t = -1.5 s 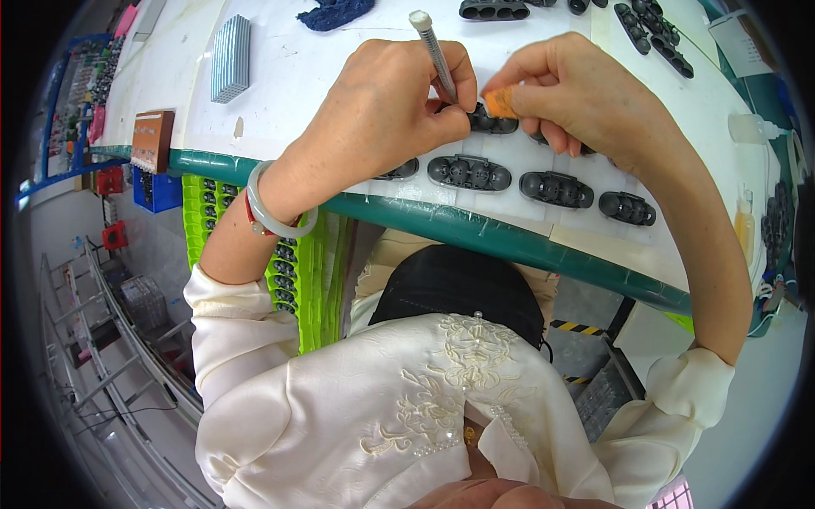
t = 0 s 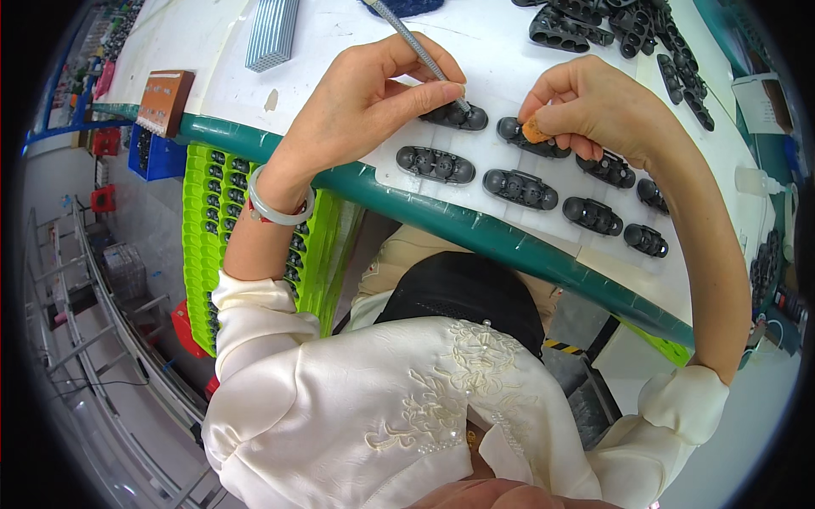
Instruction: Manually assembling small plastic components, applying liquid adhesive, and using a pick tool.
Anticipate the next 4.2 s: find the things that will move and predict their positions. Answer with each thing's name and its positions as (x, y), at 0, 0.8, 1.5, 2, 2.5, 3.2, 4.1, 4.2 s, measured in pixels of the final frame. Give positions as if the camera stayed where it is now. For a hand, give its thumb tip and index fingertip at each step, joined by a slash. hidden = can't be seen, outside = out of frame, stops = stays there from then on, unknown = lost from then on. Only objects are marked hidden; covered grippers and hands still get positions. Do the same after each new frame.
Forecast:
silver rod of stacked small magnets: (414, 45) (442, 67) (370, 32) (397, 50) (412, 55) (402, 63) (381, 63) (383, 62)
left hand: (450, 97)/(448, 85) (440, 110)/(450, 104) (415, 68)/(416, 46) (430, 97)/(426, 86) (425, 103)/(428, 98) (420, 107)/(424, 100) (428, 105)/(424, 94) (428, 105)/(424, 94)
right hand: (539, 129)/(537, 127) (546, 133)/(536, 129) (473, 113)/(485, 118) (479, 113)/(495, 113) (484, 102)/(487, 109) (470, 95)/(472, 102) (454, 90)/(449, 85) (454, 95)/(448, 93)

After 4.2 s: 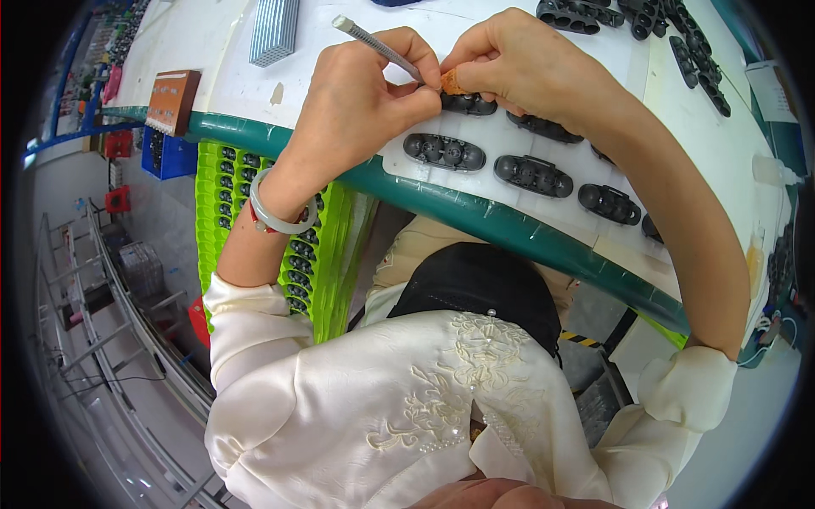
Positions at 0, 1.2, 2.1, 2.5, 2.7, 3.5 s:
silver rod of stacked small magnets: (385, 50) (312, 105) (652, 177) (667, 186) (668, 186) (694, 227)
left hand: (433, 91)/(428, 80) (351, 119)/(350, 97) (654, 226)/(660, 211) (666, 232)/(672, 208) (670, 228)/(672, 206) (702, 259)/(696, 247)
right hand: (460, 80)/(454, 78) (453, 82)/(457, 88) (696, 254)/(691, 223) (668, 256)/(665, 226) (669, 252)/(659, 228) (675, 314)/(701, 290)

